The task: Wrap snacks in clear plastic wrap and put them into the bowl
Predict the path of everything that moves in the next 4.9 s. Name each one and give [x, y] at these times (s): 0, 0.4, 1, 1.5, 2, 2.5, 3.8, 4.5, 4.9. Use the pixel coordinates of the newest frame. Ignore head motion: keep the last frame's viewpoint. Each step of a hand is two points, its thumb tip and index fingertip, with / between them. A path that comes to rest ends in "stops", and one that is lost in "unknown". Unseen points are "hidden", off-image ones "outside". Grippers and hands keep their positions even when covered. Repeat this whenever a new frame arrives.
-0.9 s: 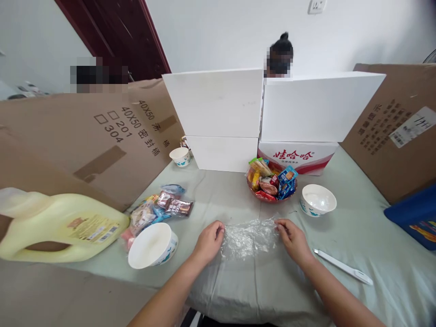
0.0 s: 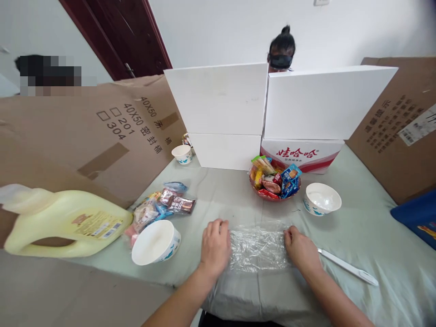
clear plastic wrap sheet: [258, 250] [261, 249] [254, 250] [264, 270] [264, 252] [266, 250] [272, 265] [268, 248] [269, 250]
left hand: [228, 234]/[232, 227] [266, 270]/[266, 238] [227, 267]/[228, 240] [217, 266]/[226, 267] [227, 237]/[230, 237] [233, 230]/[230, 230] outside/[283, 322] [262, 238]/[260, 240] [259, 237]/[259, 241]
right hand: [286, 232]/[287, 237] [293, 228]/[296, 231] [282, 274]/[278, 243] [303, 310]/[295, 296] [302, 257]/[299, 260] [302, 253]/[302, 255] outside/[291, 312] [280, 276]/[277, 273] [280, 277]/[283, 279]

